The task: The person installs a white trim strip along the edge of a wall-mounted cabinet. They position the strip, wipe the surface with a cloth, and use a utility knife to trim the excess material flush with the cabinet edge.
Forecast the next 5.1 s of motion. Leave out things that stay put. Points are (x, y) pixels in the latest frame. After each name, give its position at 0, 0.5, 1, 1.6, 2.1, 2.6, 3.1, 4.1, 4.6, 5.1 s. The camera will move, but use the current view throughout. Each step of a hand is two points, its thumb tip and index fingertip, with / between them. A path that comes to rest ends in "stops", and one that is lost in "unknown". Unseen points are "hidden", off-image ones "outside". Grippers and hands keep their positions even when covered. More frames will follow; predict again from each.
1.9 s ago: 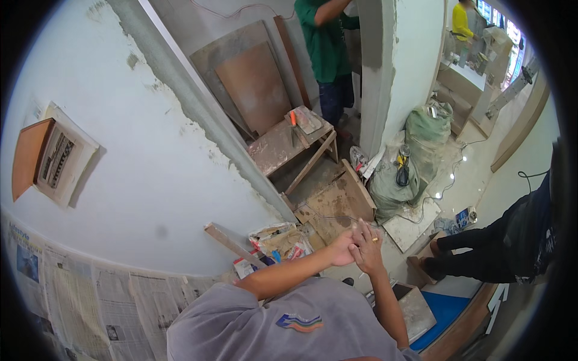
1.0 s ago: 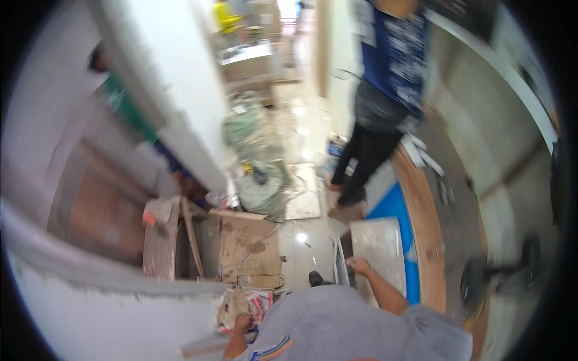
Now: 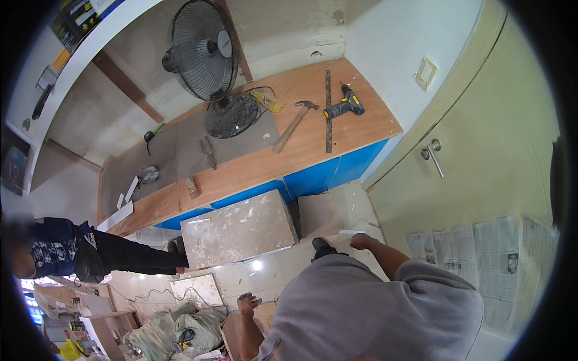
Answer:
white trim strip with dark backing: (328, 110) (328, 110) (328, 110) (328, 110) (328, 110) (323, 109) (309, 111) (283, 209) (293, 177) (335, 147)
left hand: (250, 292)/(252, 292) (264, 286)/(264, 286) (251, 305)/(253, 303) (267, 296)/(266, 297) (267, 295)/(266, 294) (269, 276)/(269, 276) (269, 253)/(271, 255) (280, 212)/(284, 212) (296, 184)/(299, 186) (329, 158)/(327, 159)
right hand: (352, 245)/(354, 245) (327, 152)/(333, 147) (339, 118)/(329, 105) (347, 130)/(343, 120) (320, 123)/(332, 117) (321, 115)/(326, 113) (324, 154)/(318, 148) (326, 230)/(322, 215) (337, 210)/(339, 192) (363, 141)/(358, 139)

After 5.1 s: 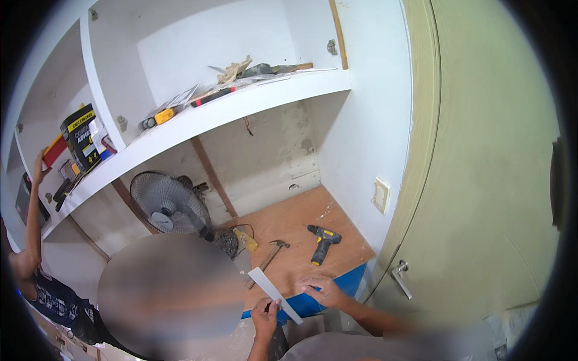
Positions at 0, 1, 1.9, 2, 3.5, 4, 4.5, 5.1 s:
white trim strip with dark backing: (275, 295) (311, 192) (287, 189) (287, 185) (277, 150) (204, 290) (181, 291) (246, 191)
left hand: (277, 301)/(276, 302) (310, 202)/(308, 199) (263, 159)/(261, 154) (263, 158)/(262, 152) (268, 140)/(267, 132) (203, 294)/(198, 286) (211, 321)/(210, 321) (247, 238)/(245, 237)
right hand: (304, 288)/(301, 285) (333, 234)/(332, 229) (314, 237)/(313, 219) (315, 234)/(314, 218) (358, 97)/(360, 82) unknown

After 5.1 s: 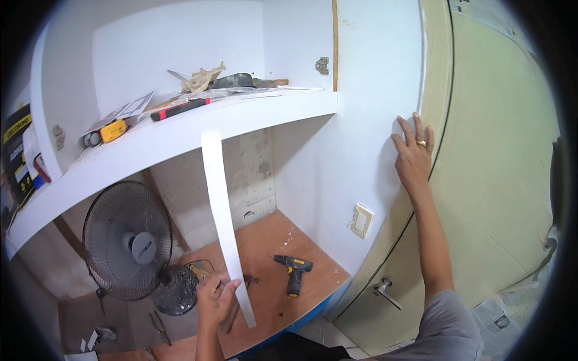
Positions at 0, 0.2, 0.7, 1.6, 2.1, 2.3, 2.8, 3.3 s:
white trim strip with dark backing: (224, 226) (243, 152) (294, 51) (339, 8) stops
left hand: (235, 281)/(231, 281) (245, 216)/(241, 212) (291, 73)/(284, 78) (339, 13)/(336, 16) stops
right hand: (405, 147)/(397, 139) (406, 153)/(399, 144) (397, 163)/(394, 153) outside outside stops

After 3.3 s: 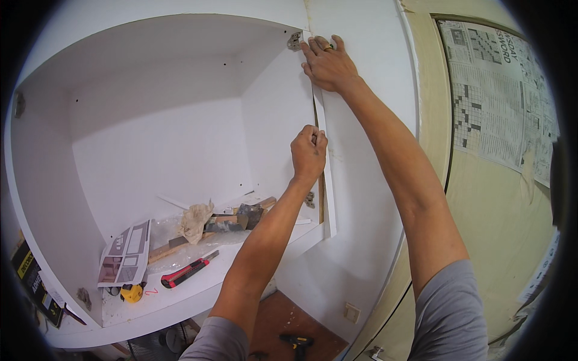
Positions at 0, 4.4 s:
white trim strip with dark backing: (322, 128) (313, 169)
left hand: (322, 133)/(320, 138) (318, 208)/(310, 207)
right hand: (307, 64)/(306, 43) (313, 243)/(318, 222)

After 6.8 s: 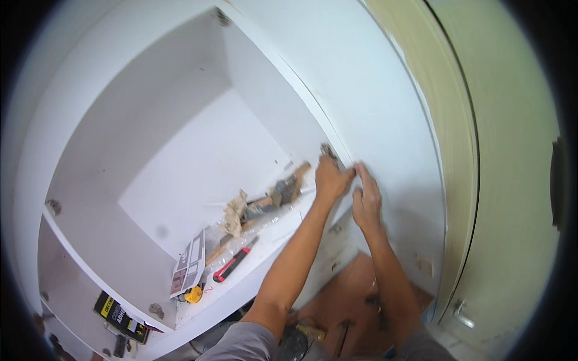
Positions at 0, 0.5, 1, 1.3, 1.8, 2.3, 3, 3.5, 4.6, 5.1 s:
white trim strip with dark backing: (303, 93) (293, 72) (297, 80) (300, 80) (308, 76) (315, 81) (311, 91) (304, 82) (295, 70) (298, 74)
left hand: (351, 171)/(331, 165) (275, 43)/(256, 44) (246, 27)/(239, 27) (241, 14)/(233, 17) (242, 7)/(237, 5) (246, 24)/(247, 17) (298, 71)/(291, 68) (326, 115)/(308, 101) (315, 99)/(309, 105) (314, 91)/(301, 95)
right hand: (358, 192)/(359, 166) (350, 181)/(356, 157) (345, 181)/(354, 156) (346, 183)/(355, 157) (348, 182)/(356, 157) (346, 180)/(351, 155) (349, 163)/(349, 151) (350, 163)/(351, 151) (338, 143)/(339, 132) (336, 140)/(337, 129)

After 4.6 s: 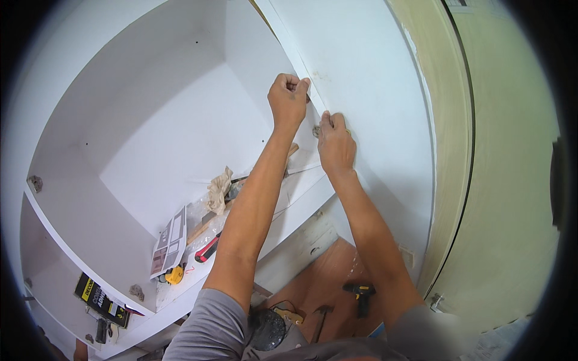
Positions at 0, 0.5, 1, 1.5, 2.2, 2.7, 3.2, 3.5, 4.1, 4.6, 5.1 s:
white trim strip with dark backing: (291, 50) (293, 54) (298, 61) (298, 62) (295, 57) (289, 47) (291, 46) (290, 46) (299, 58) stops
left hand: (307, 81)/(301, 87) (308, 73)/(294, 75) (300, 63)/(286, 67) (301, 63)/(285, 64) (285, 36)/(268, 39) (277, 24)/(263, 30) (261, 3)/(250, 9) outside outside outside outside/(247, 1)
right hand: (326, 128)/(328, 117) (323, 125)/(326, 114) (311, 100)/(314, 82) (310, 101)/(310, 85) (310, 95)/(311, 77) (301, 81)/(303, 62) (305, 81)/(304, 59) (305, 81)/(300, 57) (270, 29)/(273, 21) (271, 23)/(270, 18) (267, 24)/(268, 17)

